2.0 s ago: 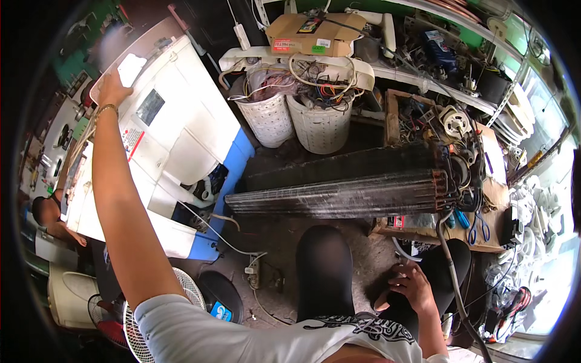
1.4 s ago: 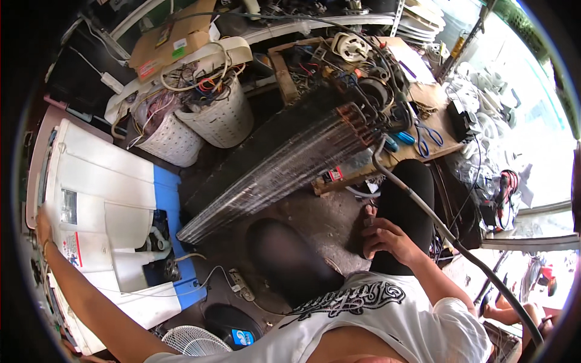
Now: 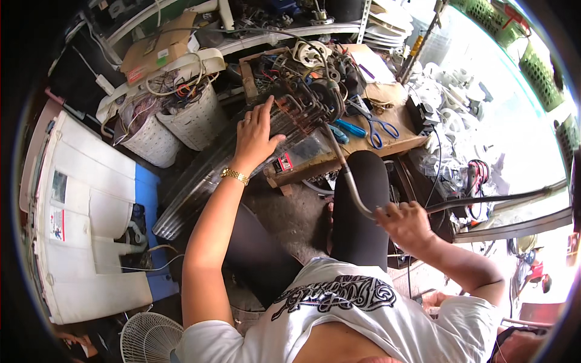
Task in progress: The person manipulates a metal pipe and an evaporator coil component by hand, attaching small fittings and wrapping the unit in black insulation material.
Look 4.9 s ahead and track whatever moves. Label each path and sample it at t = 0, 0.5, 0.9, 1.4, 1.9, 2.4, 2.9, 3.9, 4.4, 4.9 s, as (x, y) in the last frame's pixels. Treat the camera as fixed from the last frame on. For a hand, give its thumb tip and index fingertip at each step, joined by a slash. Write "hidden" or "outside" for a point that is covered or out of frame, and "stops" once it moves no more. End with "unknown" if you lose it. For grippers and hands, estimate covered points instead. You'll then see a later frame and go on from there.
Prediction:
bent metal pipe with grey sleeve: (368, 214) (385, 199) (349, 228) (365, 225) (401, 202) (424, 111) (260, 173) (284, 181) (279, 194) (356, 233)
left hand: (282, 138)/(272, 98) (283, 140)/(272, 99) (282, 138)/(273, 100) (354, 139)/(357, 150) (342, 148)/(359, 169) (351, 148)/(339, 156) (339, 170)/(333, 155) (259, 278)/(254, 276) (273, 285)/(273, 289) (239, 284)/(228, 282)
right hand: (383, 224)/(383, 215) (407, 205)/(417, 195) (361, 240)/(370, 232) (394, 231)/(396, 213) (478, 172)/(463, 169) (419, 23)/(405, 42) (230, 249)/(229, 245) (291, 246)/(289, 240) (345, 141)/(339, 147) (331, 154)/(333, 167)

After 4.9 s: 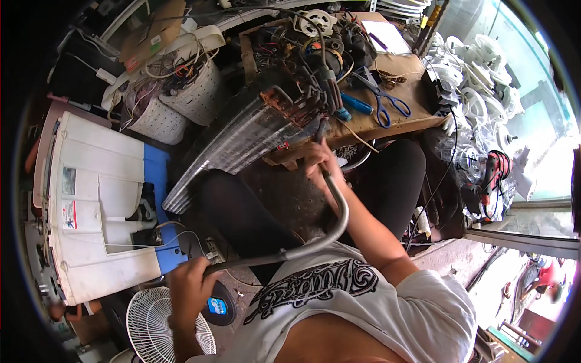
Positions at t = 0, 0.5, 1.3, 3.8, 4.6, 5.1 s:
bent metal pipe with grey sleeve: (341, 227) (234, 163) (350, 234) (335, 31) (220, 54) (274, 65)
blue-handled metal snips: (383, 102) (383, 102) (378, 99) (378, 114) (392, 96) (391, 101)
left hand: (219, 272)/(208, 271) (253, 279)/(251, 289) (238, 294)/(237, 275) (176, 13)/(165, 11) (149, 167)/(142, 183) (146, 169)/(129, 179)
right hand: (324, 134)/(324, 149) (336, 121)/(321, 128) (384, 110)/(389, 92) (380, 131)/(384, 131) (399, 112)/(399, 99) (299, 171)/(327, 110)

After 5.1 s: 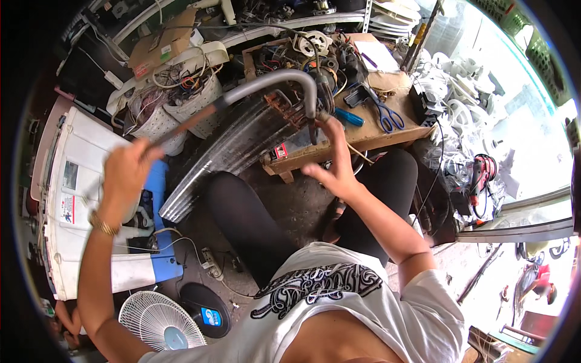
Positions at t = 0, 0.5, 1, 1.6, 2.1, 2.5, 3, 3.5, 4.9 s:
bent metal pipe with grey sleeve: (286, 75) (167, 109) (270, 74) (257, 144) (272, 141) (286, 130) (281, 158) (291, 228) (389, 102)
left hand: (163, 156)/(144, 165) (165, 239)/(168, 260) (192, 215)/(189, 233) (222, 179)/(238, 196) (233, 173)/(249, 197) (239, 186)/(259, 186) (234, 205)/(246, 205) (243, 247)/(237, 226) (294, 238)/(294, 242)
right hand: (303, 165)/(327, 115) (236, 185)/(226, 143) (354, 163)/(358, 147) (344, 178)/(357, 169) (352, 170)/(359, 159) (358, 167)/(365, 159) (347, 176)/(349, 167) (349, 203)/(338, 187) (409, 110)/(412, 111)

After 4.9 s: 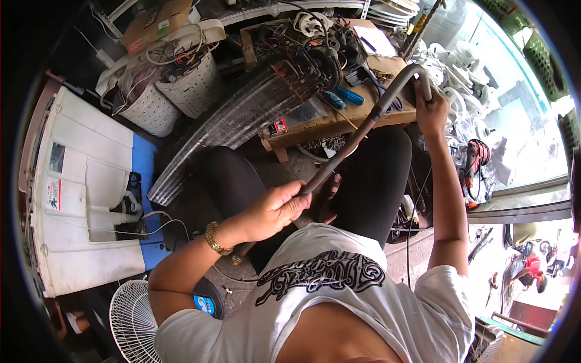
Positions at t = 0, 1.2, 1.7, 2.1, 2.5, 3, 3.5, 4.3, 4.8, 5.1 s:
bent metal pipe with grey sleeve: (404, 74) (363, 122) (363, 128) (382, 103) (388, 120) (384, 120) (375, 125) (383, 79) (380, 43) (363, 68)
left hand: (309, 203)/(307, 210) (274, 169)/(263, 167) (271, 175)/(261, 172) (285, 170)/(282, 163) (296, 159)/(297, 151) (296, 152)/(294, 150) (288, 156)/(279, 163) (300, 162)/(296, 170) (329, 162)/(335, 172) (297, 176)/(317, 195)
right hand: (417, 87)/(420, 89) (412, 129)/(405, 124) (411, 131)/(403, 127) (412, 132)/(411, 127) (411, 129)/(406, 131) (400, 115)/(397, 122) (384, 122)/(382, 127) (409, 87)/(402, 96) (416, 77)/(395, 79) (420, 92)/(384, 117)

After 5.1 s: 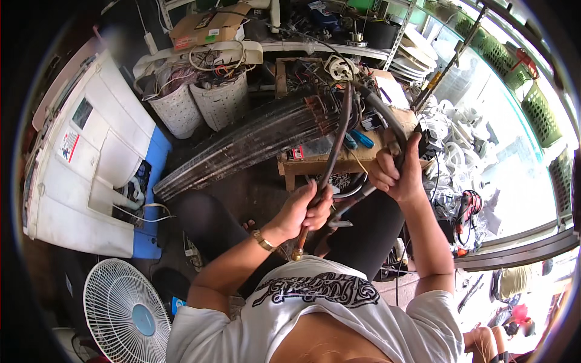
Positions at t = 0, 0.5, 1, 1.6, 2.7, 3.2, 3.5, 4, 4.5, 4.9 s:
bent metal pipe with grey sleeve: (383, 111) (410, 132) (411, 102) (367, 132) (372, 130) (328, 135) (363, 120) (360, 146) (403, 116) (352, 165)
left hand: (318, 187)/(329, 207) (270, 168)/(269, 173) (294, 154)/(293, 162) (321, 184)/(324, 196) (239, 138)/(227, 130) (221, 118)/(207, 108) (275, 157)/(275, 161) (229, 151)/(212, 143) (280, 204)/(273, 201) (300, 190)/(301, 183)
right hand: (422, 133)/(393, 150) (445, 148)/(421, 168) (423, 136)/(401, 145) (385, 152)/(372, 162) (400, 130)/(395, 145) (339, 146)/(348, 142) (385, 151)/(358, 152) (379, 153)/(379, 153) (412, 115)/(394, 136) (361, 156)/(346, 173)

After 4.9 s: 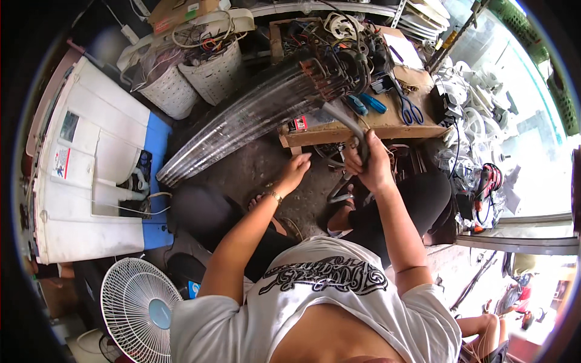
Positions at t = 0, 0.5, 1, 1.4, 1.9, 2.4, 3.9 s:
bent metal pipe with grey sleeve: (360, 141) (307, 164) (302, 183) (326, 189) (314, 175) (301, 182) (297, 181)
left hand: (304, 164)/(305, 155) (271, 123)/(282, 122) (255, 124)/(263, 124) (280, 130)/(296, 142) (297, 132)/(306, 136) (272, 135)/(284, 135) (268, 128)/(285, 117)
right hand: (371, 130)/(353, 150) (308, 189)/(302, 163) (307, 205)/(311, 187) (344, 176)/(345, 173) (340, 173)/(346, 171) (356, 190)/(338, 198) (342, 185)/(344, 193)

